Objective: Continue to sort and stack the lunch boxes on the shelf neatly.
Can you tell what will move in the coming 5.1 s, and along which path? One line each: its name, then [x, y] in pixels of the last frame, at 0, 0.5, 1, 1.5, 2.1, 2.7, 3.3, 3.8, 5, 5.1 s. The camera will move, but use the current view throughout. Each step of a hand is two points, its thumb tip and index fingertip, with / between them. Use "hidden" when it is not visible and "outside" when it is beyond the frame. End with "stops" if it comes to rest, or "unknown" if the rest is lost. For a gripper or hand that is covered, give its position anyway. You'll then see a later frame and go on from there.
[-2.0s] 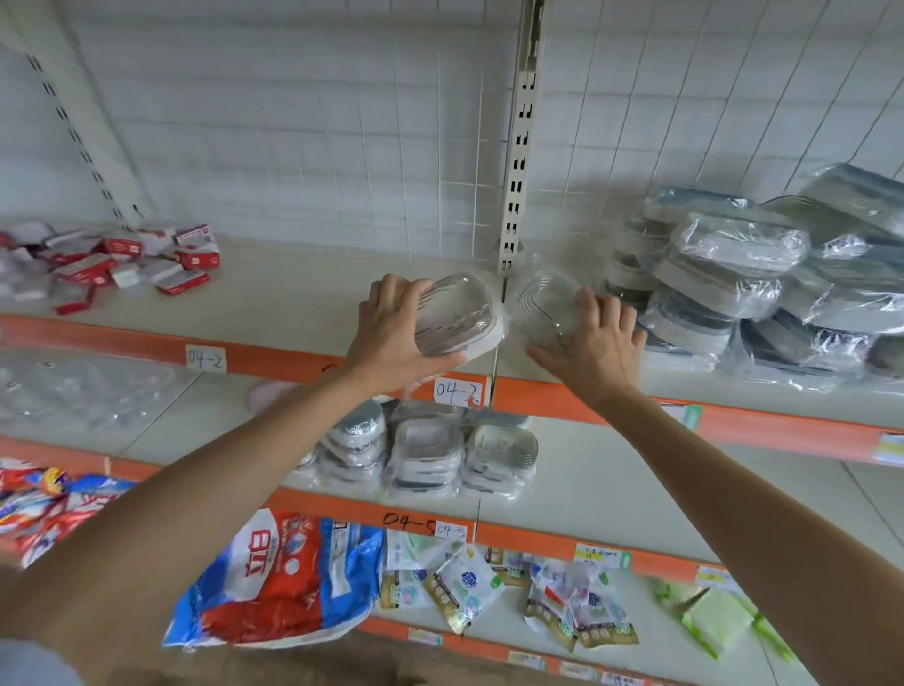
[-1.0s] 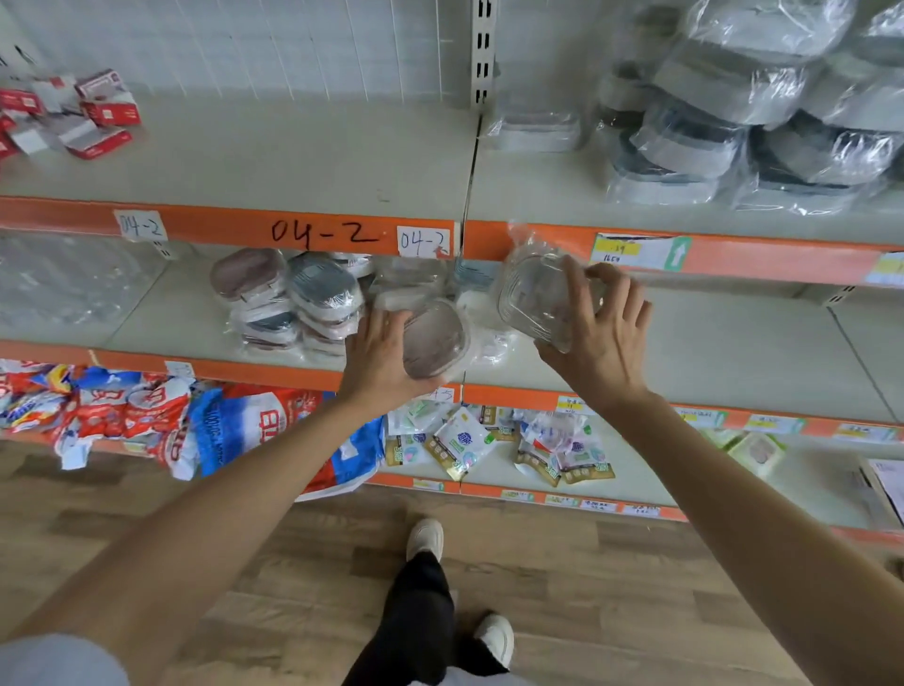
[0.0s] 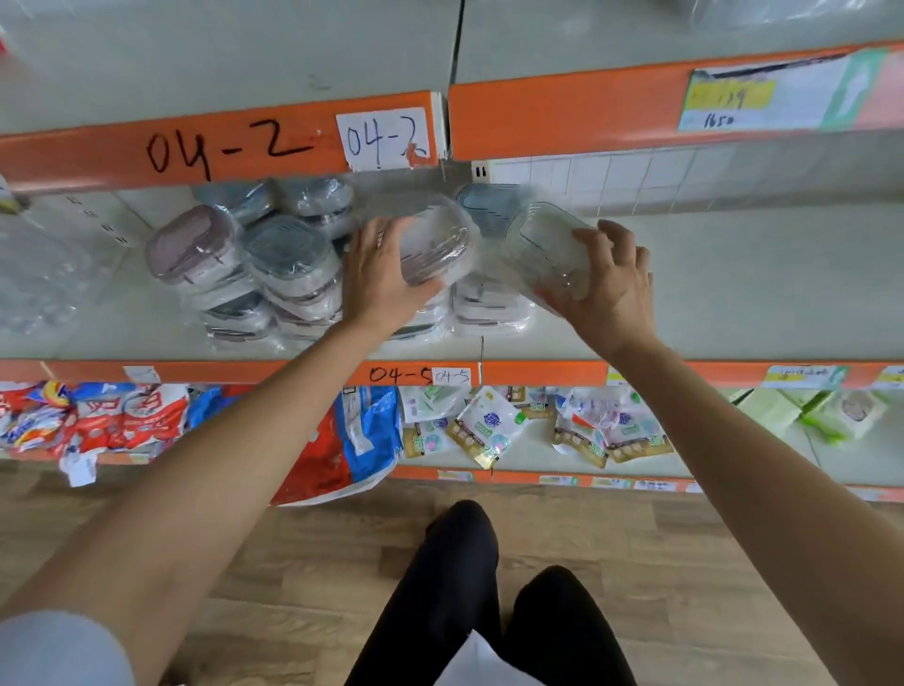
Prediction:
pink-lidded wrapped lunch box: [431, 242] [401, 205] [409, 204] [384, 203] stops
green-lidded wrapped lunch box: [548, 250] [492, 208] [487, 202] [482, 194] stops
left hand: [437, 280]/[412, 219] [407, 221]/[386, 173] [401, 212]/[391, 168] [434, 261]/[433, 257] [436, 311]/[431, 313] [545, 105]/[537, 125] outside outside [564, 6]/outside [555, 17]/outside
right hand: [539, 281]/[579, 230] [491, 212]/[521, 176] [504, 197]/[504, 169] [467, 267]/[474, 263] [484, 321]/[485, 303] [607, 155]/[596, 148] outside outside outside outside

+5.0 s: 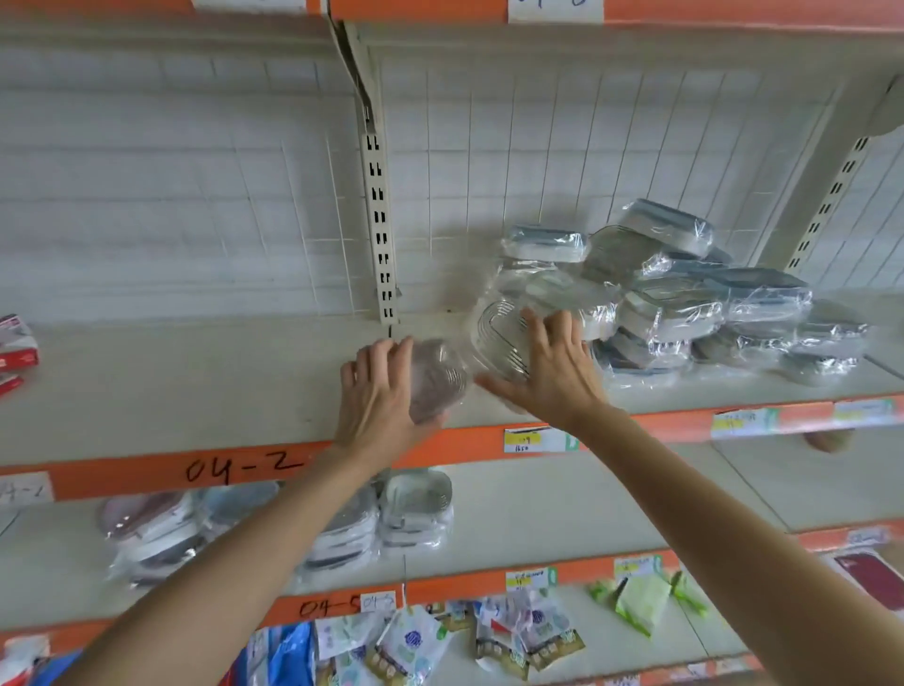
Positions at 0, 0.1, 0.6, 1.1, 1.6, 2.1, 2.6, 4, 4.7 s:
pink-lidded wrapped lunch box: [428, 379] [422, 390] [410, 502] [350, 568] [347, 516] [339, 511] [340, 521] [333, 495] [343, 495]
green-lidded wrapped lunch box: [511, 335] [509, 360] [498, 476] [447, 550] [419, 504] [427, 502] [419, 488] [415, 478] [426, 487]
left hand: [443, 412]/[404, 341] [440, 418]/[400, 348] [430, 534]/[392, 456] [365, 603]/[353, 521] [339, 551]/[344, 495] [333, 573]/[341, 528] [343, 570]/[347, 503] [335, 553]/[336, 505] [383, 598]/[381, 579]
right hand: [473, 377]/[527, 305] [468, 396]/[524, 335] [476, 527]/[517, 434] [437, 584]/[464, 517] [418, 535]/[419, 501] [432, 536]/[415, 505] [412, 540]/[411, 497] [405, 534]/[407, 490] [451, 596]/[442, 564]

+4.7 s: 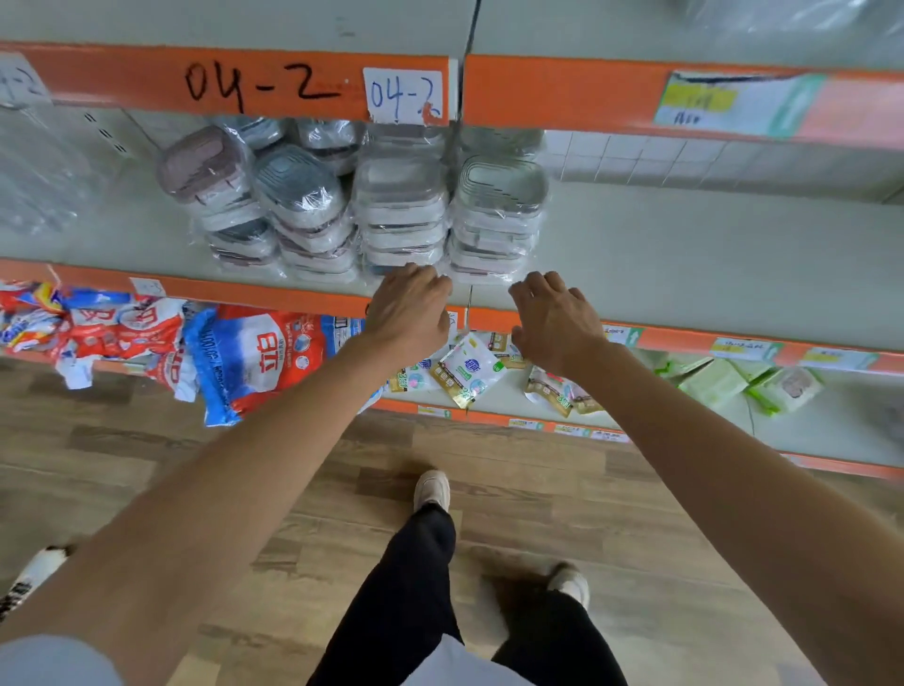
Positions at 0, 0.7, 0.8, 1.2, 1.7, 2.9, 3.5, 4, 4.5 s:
blue-lidded wrapped lunch box: outside outside outside outside outside [659, 319] [600, 300] [585, 302] [588, 229]
green-lidded wrapped lunch box: outside outside outside outside outside [854, 335] [688, 317] [675, 313] [671, 232]
left hand: [440, 302]/[441, 285] [725, 26]/[696, 26] outside outside outside [676, 370]/[643, 262] [611, 322]/[596, 275] [570, 318]/[588, 275] [586, 245]/[590, 206]
right hand: [518, 317]/[513, 285] outside outside outside outside [853, 382]/outside [682, 333]/[691, 297] [680, 327]/[675, 295] [666, 259]/[666, 225]

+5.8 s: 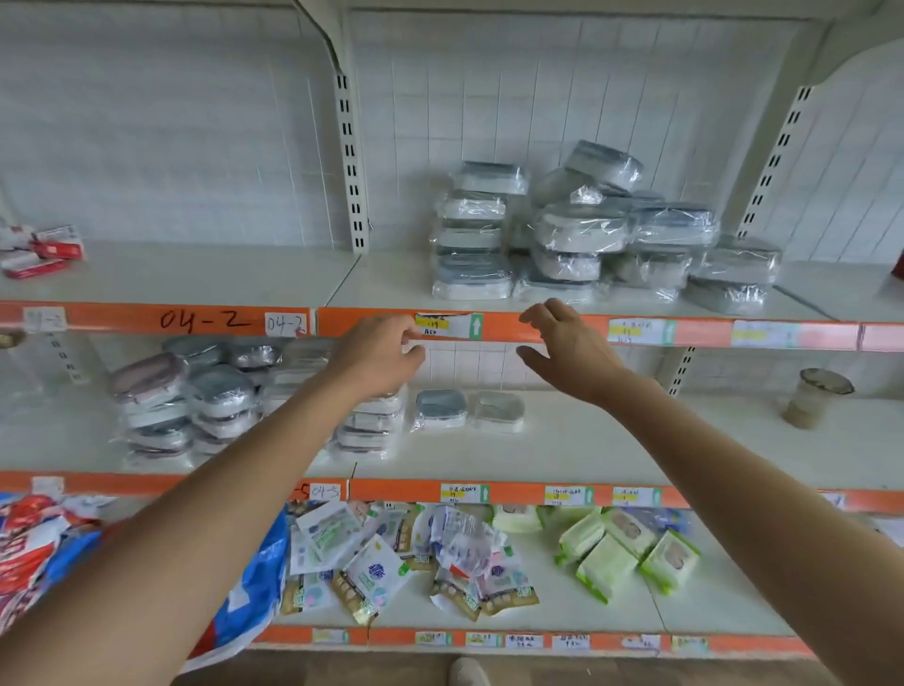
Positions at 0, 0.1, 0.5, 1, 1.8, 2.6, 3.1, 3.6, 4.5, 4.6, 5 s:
blue-lidded wrapped lunch box: [472, 276] [472, 276] [472, 276] [470, 268] [437, 416] [445, 448] [438, 442] stops
green-lidded wrapped lunch box: [581, 229] [581, 229] [581, 229] [567, 215] [534, 414] [501, 449] stops
left hand: [423, 343]/[420, 333] [433, 333]/[427, 316] [483, 283]/[464, 236] [483, 293]/[447, 250] [448, 453]/[422, 386] [440, 477]/[439, 443] [445, 451]/[444, 440] [437, 378]/[436, 373] [501, 183]/[489, 146] [500, 190]/[489, 146] [501, 199]/[488, 162]
right hand: [519, 344]/[522, 313] [537, 312]/[541, 278] [582, 247]/[586, 186] [563, 242]/[571, 185] [530, 441]/[540, 374] [501, 461]/[494, 432] [493, 459]/[492, 435] [534, 388]/[534, 351] [535, 241]/[562, 229] [535, 249]/[561, 238] [528, 249]/[556, 232]

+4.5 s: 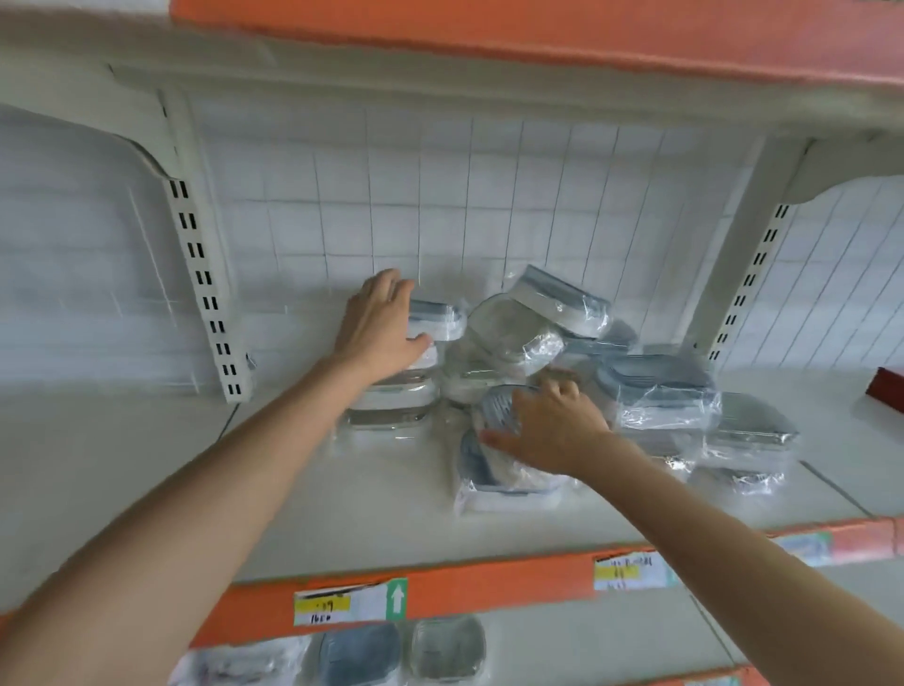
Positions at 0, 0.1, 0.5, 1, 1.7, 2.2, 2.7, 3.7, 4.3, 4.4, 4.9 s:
blue-lidded wrapped lunch box: [424, 320] [426, 319] [422, 318] [427, 319] [372, 457] outside outside [367, 574] [358, 629] stops
blue-lidded wrapped lunch box: [520, 431] [517, 429] [517, 431] [518, 431] [501, 480] outside outside [441, 579] [440, 611] stops
left hand: [428, 331]/[409, 276] [428, 335]/[410, 271] [429, 348]/[410, 288] [440, 357]/[429, 277] [393, 524]/[335, 417] outside outside [370, 615]/[374, 593] outside/[384, 664] [378, 642]/[393, 598] [399, 399]/[388, 348]
right hand: [481, 432]/[516, 395] [481, 443]/[515, 408] [471, 442]/[508, 398] [475, 436]/[501, 381] [480, 539]/[525, 435] outside/[493, 682] outside [440, 634]/[429, 596] outside/[474, 668] outside/[482, 630] [504, 518]/[489, 420]

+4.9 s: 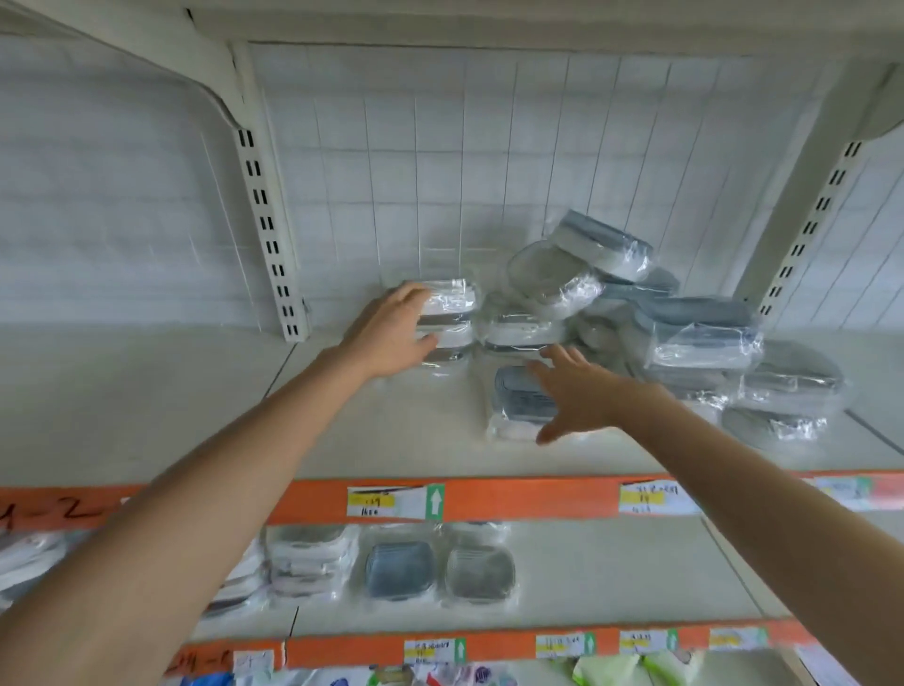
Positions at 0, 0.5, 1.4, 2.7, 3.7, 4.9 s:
green-lidded wrapped lunch box: [438, 298] [438, 293] [332, 515] [415, 548] [387, 674] hidden
blue-lidded wrapped lunch box: [531, 400] [527, 397] [478, 488] [480, 551] [479, 677] hidden
left hand: [440, 331]/[431, 286] [455, 306]/[429, 268] [361, 582]/[318, 456] [424, 570]/[414, 524] [353, 566]/[355, 575] [468, 328]/[454, 280]
right hand: [535, 443]/[524, 357] [531, 434]/[525, 372] [475, 548]/[492, 432] [485, 579]/[488, 537] [482, 639]/[479, 584] [565, 241]/[574, 209]

